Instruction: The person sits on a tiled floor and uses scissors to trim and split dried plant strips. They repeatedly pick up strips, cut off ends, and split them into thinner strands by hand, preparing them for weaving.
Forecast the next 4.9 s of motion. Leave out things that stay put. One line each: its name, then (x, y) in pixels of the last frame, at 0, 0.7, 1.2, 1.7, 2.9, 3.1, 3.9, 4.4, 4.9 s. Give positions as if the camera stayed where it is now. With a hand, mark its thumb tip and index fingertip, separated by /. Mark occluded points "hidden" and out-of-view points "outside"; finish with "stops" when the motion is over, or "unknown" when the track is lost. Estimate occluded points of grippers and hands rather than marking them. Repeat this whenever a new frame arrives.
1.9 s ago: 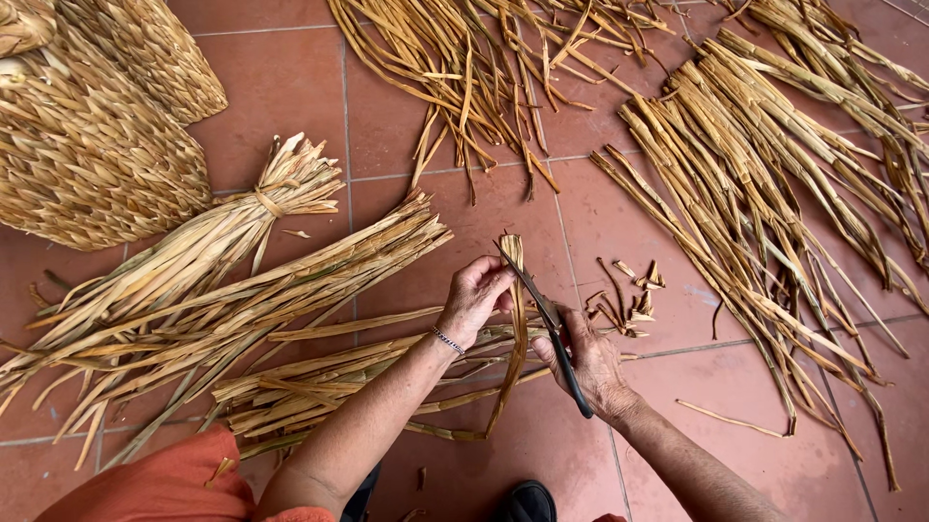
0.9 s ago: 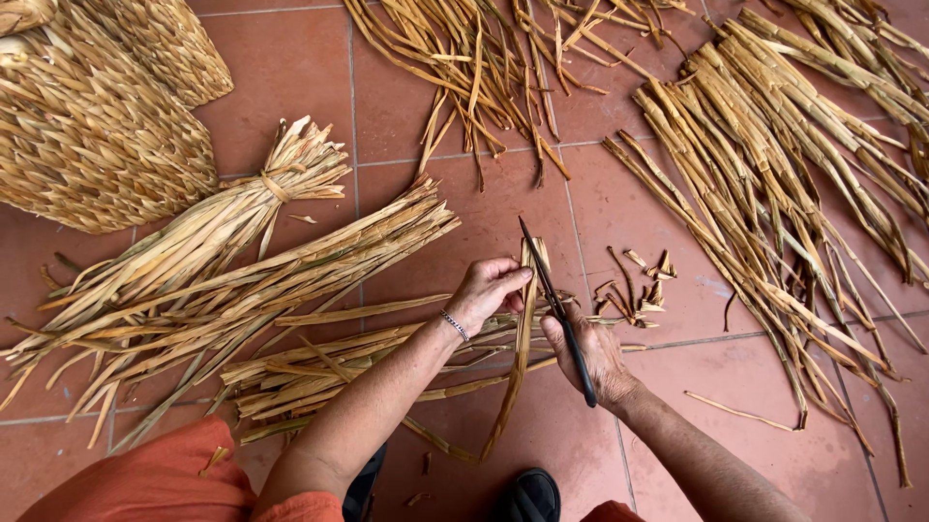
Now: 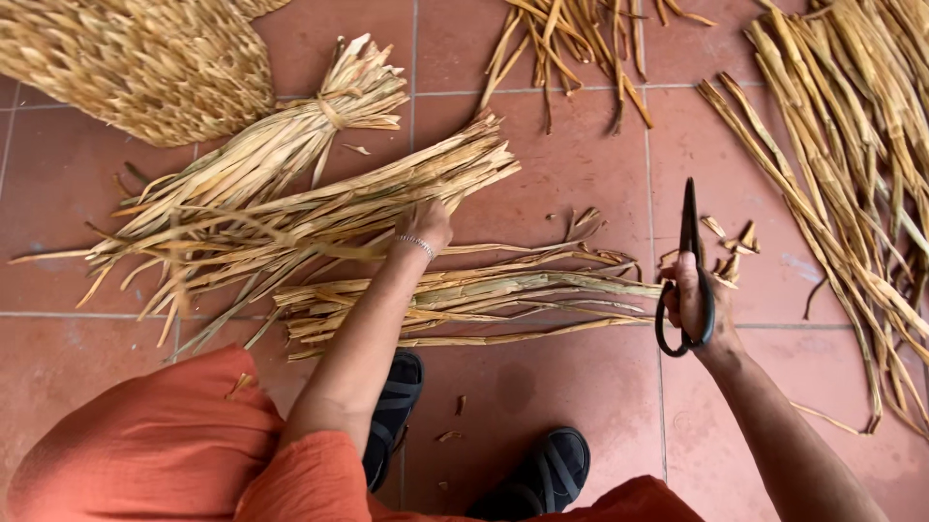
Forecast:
black scissors: (690, 270) (635, 242) (621, 241) (603, 269) (658, 244) (666, 247) (665, 237) (735, 206) (769, 183)
small bunch of dried strips: (327, 246) (450, 303) (510, 290) (514, 270) (430, 171) (379, 99) (356, 283) (401, 298) (251, 140)
loose bundle of dried stalks: (457, 294) (457, 294) (457, 294) (457, 294) (457, 294) (457, 294) (456, 302) (437, 266) (327, 176)
left hand: (441, 226)/(437, 228) (554, 287)/(550, 276) (586, 233)/(589, 226) (561, 211)/(559, 213) (450, 68)/(453, 59) (453, 68)/(428, 44) (465, 313)/(470, 281) (462, 267)/(454, 262) (336, 171)/(334, 173)
right hand: (686, 255)/(661, 277) (601, 267)/(611, 245) (584, 269)/(596, 243) (586, 284)/(611, 251) (650, 240)/(635, 258) (661, 236)/(641, 256) (659, 227)/(642, 247) (734, 200)/(703, 209) (772, 176)/(733, 183)

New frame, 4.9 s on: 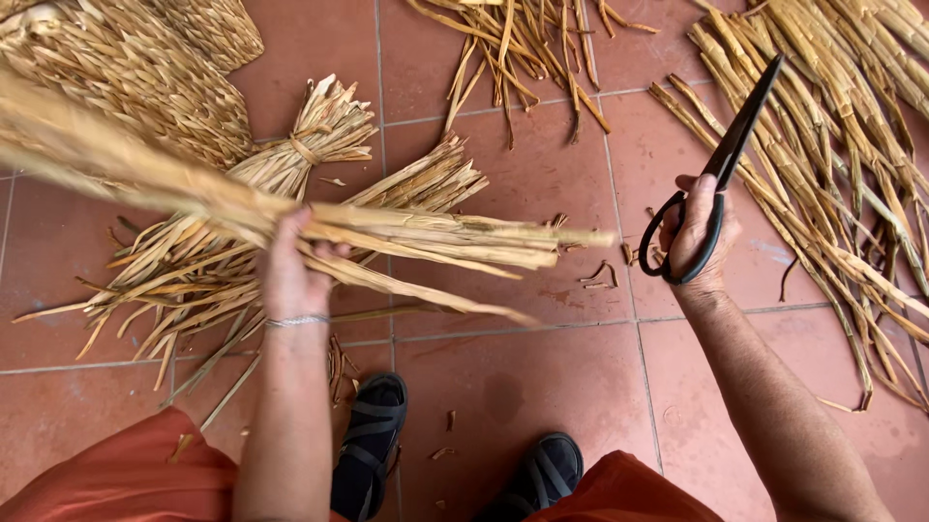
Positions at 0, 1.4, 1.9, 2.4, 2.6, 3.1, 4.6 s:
black scissors: (711, 181) (640, 238) (603, 253) (584, 261) (579, 266) (574, 268) (611, 266)
small bunch of dried strips: (218, 196) (410, 252) (494, 270) (513, 286) (513, 288) (509, 289) (382, 299)
loose bundle of dried stalks: (290, 220) (358, 299) stops
left hand: (302, 215)/(301, 216) (495, 193)/(492, 185) (535, 197)/(536, 195) (549, 215)/(545, 207) (547, 202)/(551, 211) (539, 207)/(539, 218) (466, 233)/(469, 234)
right hand: (710, 175)/(680, 184) (633, 239)/(620, 244) (593, 262)/(593, 258) (567, 271)/(588, 250) (562, 272)/(582, 252) (561, 283)/(581, 254) (607, 250)/(593, 277)

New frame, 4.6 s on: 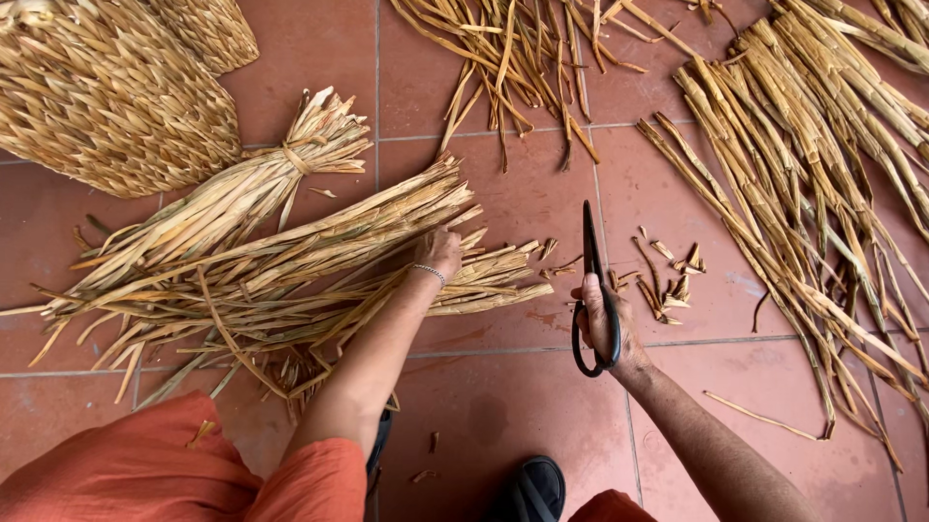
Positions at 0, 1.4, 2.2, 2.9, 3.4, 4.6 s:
black scissors: (594, 290) (556, 292) (591, 291) (555, 294) (542, 290) (566, 273)
small bunch of dried strips: (363, 312) (484, 322) (366, 309) (450, 294) (471, 296) (468, 299)
left hand: (451, 250)/(454, 251) (529, 247)/(531, 254) (473, 265)/(469, 265) (498, 231)/(491, 232) (510, 231)/(508, 239) (514, 241)/(514, 243)
right hand: (591, 275)/(576, 300) (544, 295)/(552, 314) (587, 278)/(573, 301) (544, 296)/(548, 300) (528, 292)/(545, 285) (552, 275)/(564, 271)

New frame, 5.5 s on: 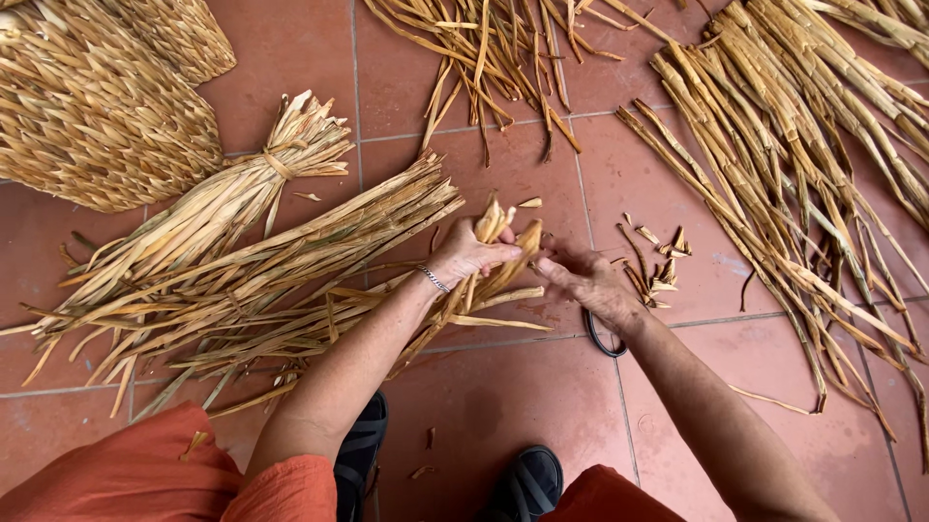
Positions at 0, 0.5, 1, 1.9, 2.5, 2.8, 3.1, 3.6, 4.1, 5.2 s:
small bunch of dried strips: (450, 302) (431, 317) (421, 304) (416, 273) (333, 259) (291, 252) (261, 247) (280, 245) hidden hidden
wide flat dried strip: (501, 276) (489, 289) (494, 279) (483, 272) (447, 304) (451, 299) (442, 295) (440, 277) (472, 233) (462, 263)
left hand: (517, 251)/(511, 245) (512, 329)/(521, 329) (515, 284)/(508, 278) (497, 212)/(487, 216) unknown
right hand: (543, 269)/(544, 254) (544, 252)/(542, 255) (563, 249)/(555, 246) (572, 225)/(563, 219) (576, 250)/(572, 250) (571, 244)/(569, 241) (567, 257)/(566, 249) (558, 246)/(560, 230) (581, 245)/(581, 221) (544, 264)/(539, 252)

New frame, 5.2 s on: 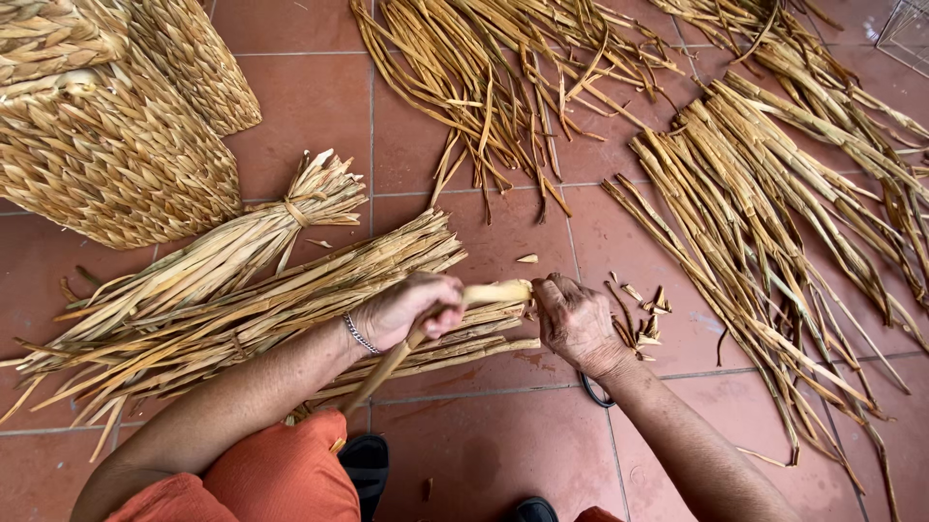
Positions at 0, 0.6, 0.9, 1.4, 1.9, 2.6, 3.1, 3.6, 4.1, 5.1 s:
wide flat dried strip: (464, 296) (470, 288) (476, 282) (483, 292) (502, 307) (504, 303) (517, 273) (479, 281) (483, 297) (494, 299)
left hand: (459, 298)/(461, 304) (448, 284)/(444, 280) (463, 302)/(463, 292) (453, 295)/(464, 275) (490, 323)/(497, 288) (505, 313)/(504, 293) (480, 293)/(488, 273) (466, 290)/(473, 270) (463, 307)/(476, 281) (475, 295)/(479, 278)
right hand: (540, 298)/(536, 286) (522, 310)/(518, 312) (517, 315)/(518, 293) (526, 313)/(520, 319) (529, 303)/(525, 289) (523, 302)/(521, 298) (546, 285)/(539, 293) (528, 307)/(512, 292) (531, 328)/(523, 318) (529, 332)/(524, 332)

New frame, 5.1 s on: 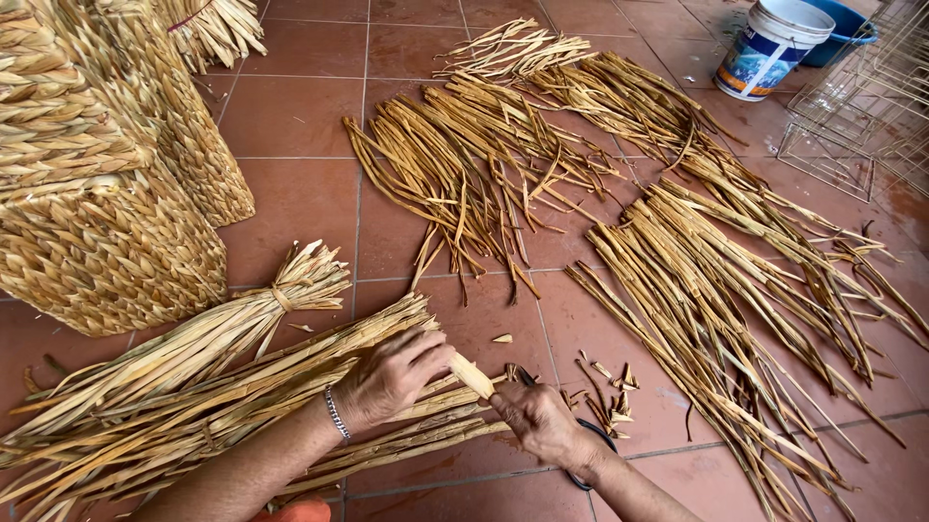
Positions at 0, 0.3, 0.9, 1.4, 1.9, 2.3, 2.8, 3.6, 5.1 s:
wide flat dried strip: (464, 370) (471, 375) (463, 358) (469, 358) (477, 379) (474, 375) (469, 372) (441, 354) (473, 377)
left hand: (446, 366)/(450, 349) (436, 375)/(442, 361) (444, 348)/(447, 340) (443, 360)/(448, 345) (468, 393)/(476, 359) (474, 390)/(477, 358) (457, 375)/(461, 361) (419, 356)/(423, 345) (466, 388)/(478, 357)
right hand: (499, 401)/(493, 402) (504, 391)/(500, 402) (491, 382)/(495, 359) (498, 374)/(495, 367) (494, 378)/(491, 363) (487, 374)/(487, 360) (496, 378)/(497, 387) (493, 373)/(489, 380) (488, 375)/(483, 367)

